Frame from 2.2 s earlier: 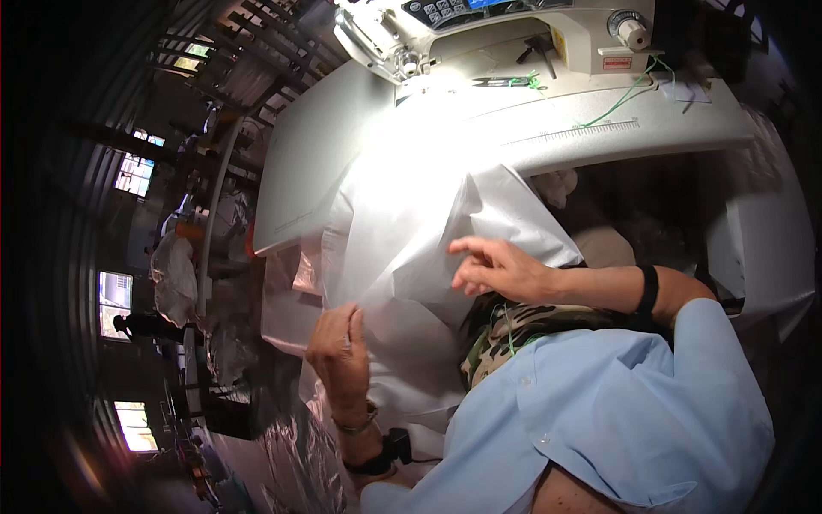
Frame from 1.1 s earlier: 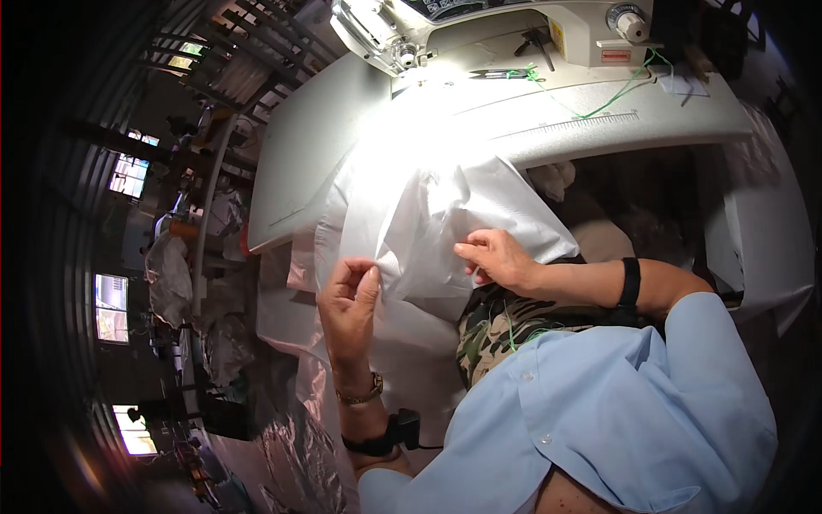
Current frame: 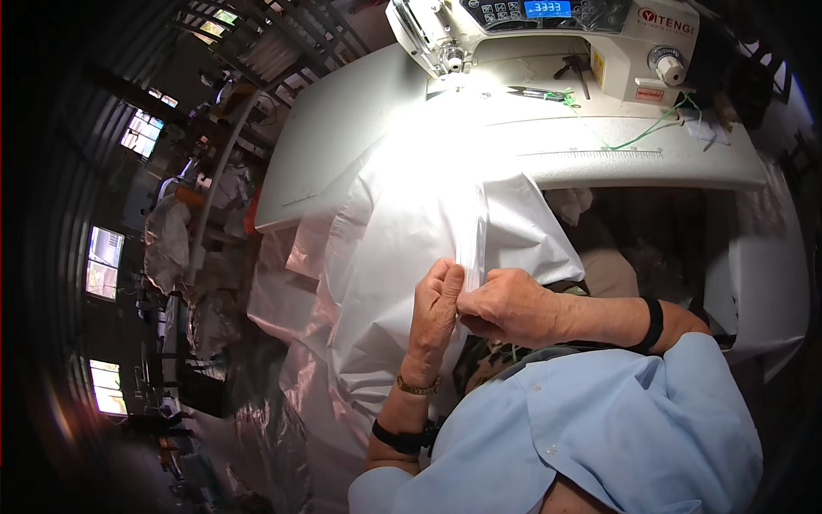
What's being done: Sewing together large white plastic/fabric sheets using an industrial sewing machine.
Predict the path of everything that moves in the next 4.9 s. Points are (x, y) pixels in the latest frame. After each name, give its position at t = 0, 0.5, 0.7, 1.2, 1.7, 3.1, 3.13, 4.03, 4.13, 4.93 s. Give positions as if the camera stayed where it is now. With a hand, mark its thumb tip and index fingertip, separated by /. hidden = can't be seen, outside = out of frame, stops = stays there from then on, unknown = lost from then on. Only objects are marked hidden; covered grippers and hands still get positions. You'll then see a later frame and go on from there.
large white layered plastic sheet: (392, 244) (382, 248) (376, 251) (371, 270) (314, 221) (366, 288) (366, 287) (382, 253) (382, 242) (373, 207)
left hand: (462, 268)/(469, 275) (461, 252)/(467, 259) (484, 253)/(486, 260) (473, 266)/(470, 280) (399, 239)/(392, 243) (463, 269)/(452, 262) (462, 269)/(452, 264) (482, 279)/(482, 265) (485, 274)/(482, 272) (468, 152)/(464, 159)
right hand: (470, 322)/(477, 312) (551, 239)/(560, 238) (523, 277)/(534, 280) (489, 334)/(489, 324) (390, 307)/(383, 294) (472, 213)/(463, 202) (472, 212)/(464, 200) (458, 139)/(463, 117) (465, 148)/(473, 125) (476, 144)/(466, 119)

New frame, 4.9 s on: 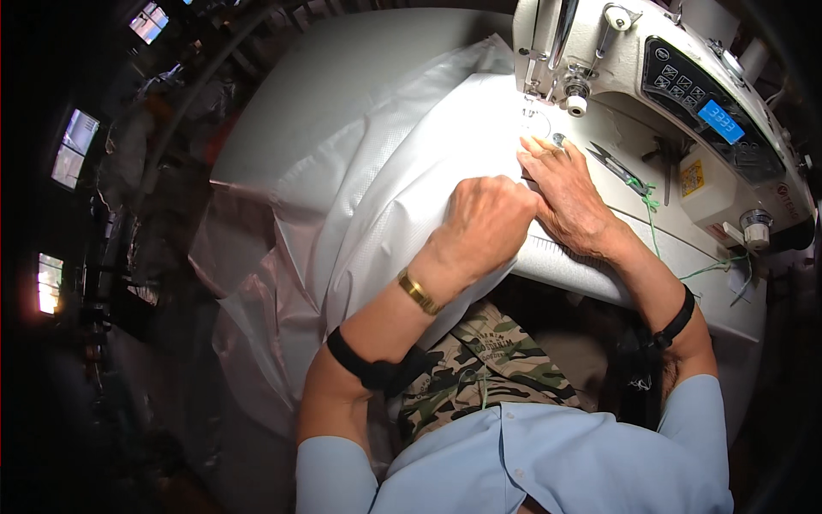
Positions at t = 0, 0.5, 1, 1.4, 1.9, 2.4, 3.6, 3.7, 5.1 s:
large white layered plastic sheet: (366, 225) (373, 233) (372, 217) (318, 229) (343, 240) (382, 269) (366, 303) (368, 303) (376, 334)
left hand: (515, 204)/(507, 211) (505, 285)/(498, 237) (343, 366)/(333, 359) (188, 310)/(176, 319) (403, 356)/(377, 333) (308, 383)/(303, 369) (262, 399)/(289, 369) (265, 396)/(293, 368) (352, 370)/(348, 366)
right hand: (525, 193)/(525, 154) (529, 175)/(527, 152) (496, 290)/(506, 284) (447, 304)/(425, 318) (435, 302)/(457, 291) (457, 373)/(452, 360) (471, 363)/(478, 357) (461, 394)/(458, 385) (457, 350)/(452, 345)

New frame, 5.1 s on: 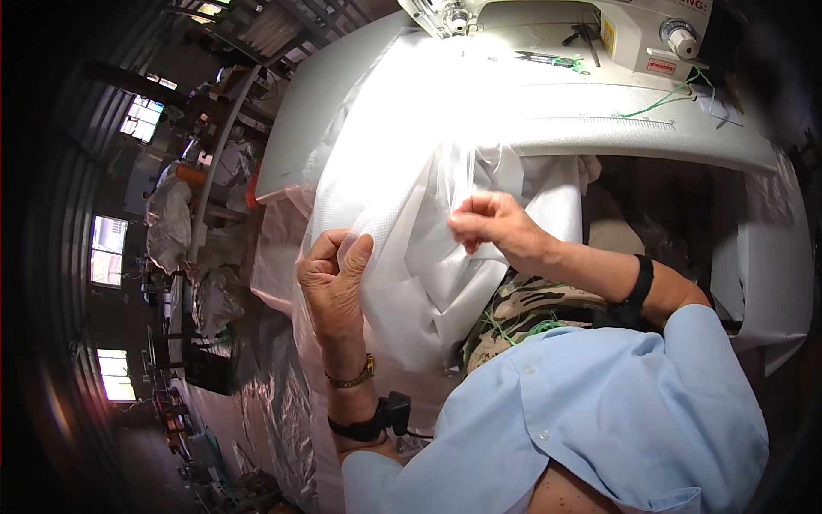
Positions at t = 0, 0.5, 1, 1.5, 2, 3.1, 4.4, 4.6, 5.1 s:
large white layered plastic sheet: (379, 212) (388, 226) (401, 220) (411, 197) (412, 205) (395, 236) (365, 155) (336, 169) (367, 221)
left hand: (363, 236)/(362, 239) (466, 284)/(466, 288) (463, 276)/(468, 286) (402, 259)/(402, 265) (423, 259)/(425, 262) (496, 260)/(494, 262) (362, 222)/(363, 213) (399, 267)/(402, 262) (457, 284)/(459, 273)
right hand: (451, 220)/(451, 223) (477, 303)/(485, 302) (478, 321)/(471, 310) (528, 166)/(532, 166) (562, 213)/(568, 221) (552, 268)/(560, 268) (355, 276)/(359, 272) (346, 302)/(349, 296) (470, 220)/(471, 207)

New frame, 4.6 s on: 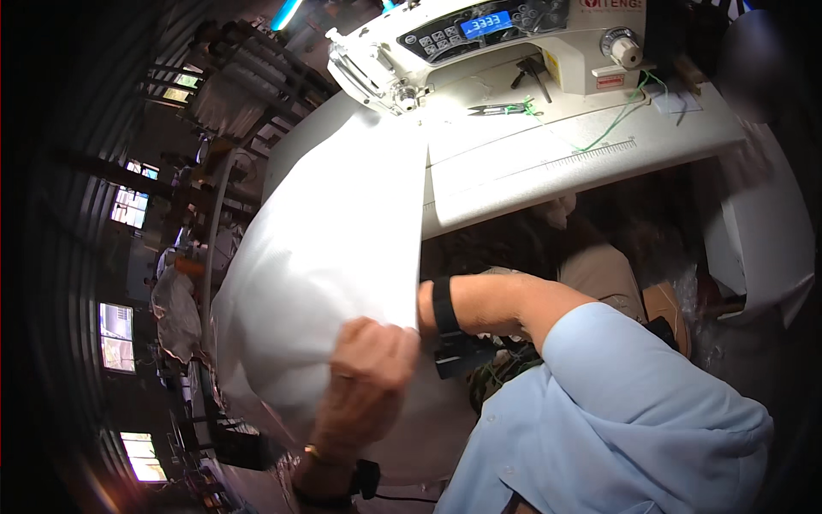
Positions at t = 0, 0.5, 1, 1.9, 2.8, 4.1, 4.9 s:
large white layered plastic sheet: (327, 263) (367, 303) (368, 328) (367, 312) (361, 236) (374, 262) (375, 263)
left hand: (402, 352)/(404, 348) (462, 344)/(461, 334) (465, 338)/(450, 318) (451, 332)/(445, 320) (460, 284)/(453, 295) (460, 335)/(445, 330) (363, 437)/(336, 420)
right hand: (364, 378)/(365, 371) (461, 285)/(459, 273) (456, 268)/(453, 259) (453, 229)/(443, 196) (441, 199)/(437, 154) (513, 241)/(509, 212) (529, 269)/(531, 278)

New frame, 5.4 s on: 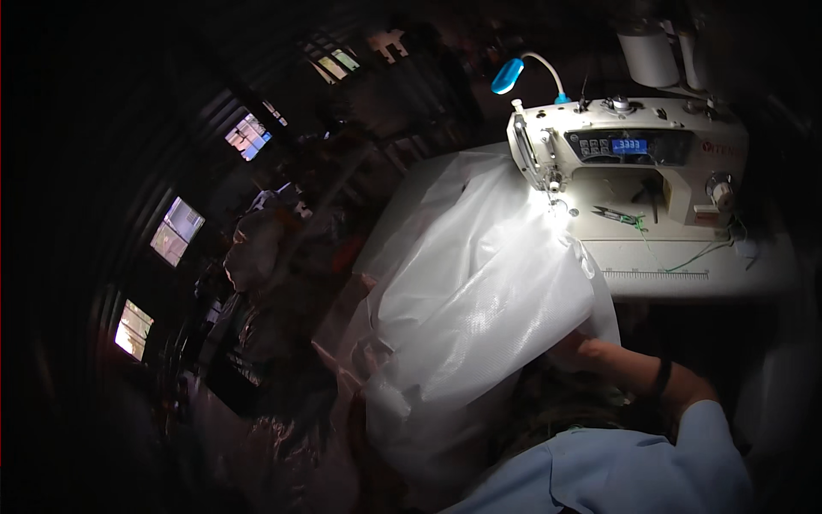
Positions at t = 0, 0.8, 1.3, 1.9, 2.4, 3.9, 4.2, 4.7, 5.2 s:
large white layered plastic sheet: (462, 308) (456, 334) (472, 320) (484, 315) (479, 318) (497, 311) (489, 310) (478, 313) (480, 316)
left hand: (365, 404)/(362, 381) (351, 373)/(354, 363) (460, 368)/(458, 360) (518, 378)/(511, 370) (499, 383)/(499, 386) (514, 385)/(518, 384) (518, 381)/(522, 384) (525, 367)/(524, 377) (521, 369)/(520, 379)
right hand: (530, 348)/(524, 337) (526, 432)/(527, 434) (526, 414)/(540, 418) (517, 405)/(517, 408) (545, 363)/(552, 367) (521, 397)/(532, 395) (521, 411)/(528, 406) (545, 368)/(546, 373) (533, 380)/(526, 388)

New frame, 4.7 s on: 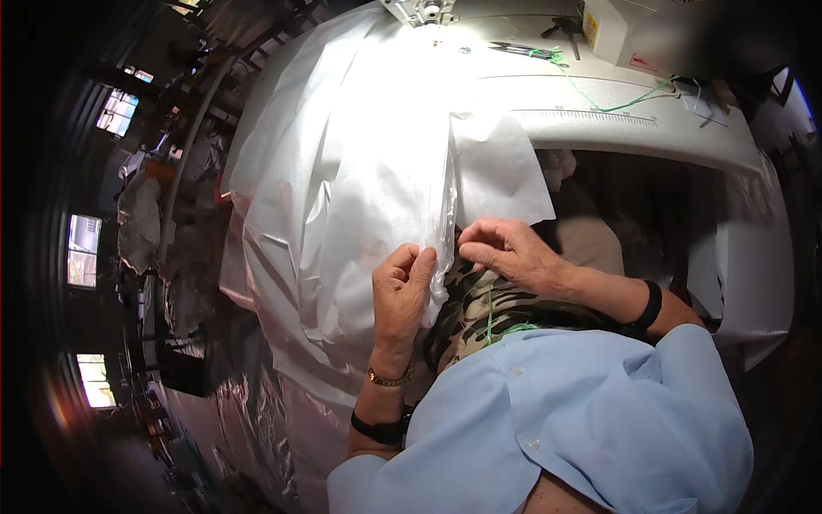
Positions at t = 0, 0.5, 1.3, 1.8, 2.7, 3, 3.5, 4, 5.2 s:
large white layered plastic sheet: (353, 193) (360, 196) (355, 202) (357, 204) (362, 209) stops
left hand: (435, 251)/(437, 263) (429, 254)/(433, 267) (407, 255)/(407, 253) (435, 253)/(432, 249) (435, 260)/(435, 245) (431, 255)/(431, 242) (430, 255)/(431, 244) (430, 255)/(428, 260) (423, 247)/(431, 261)
right hand: (463, 247)/(466, 252) (451, 263)/(444, 275) (464, 244)/(460, 247) (461, 251)/(444, 243) (450, 244)/(452, 250) (461, 250)/(462, 246) (459, 270)/(449, 262) (446, 276)/(448, 284) (451, 272)/(461, 262)

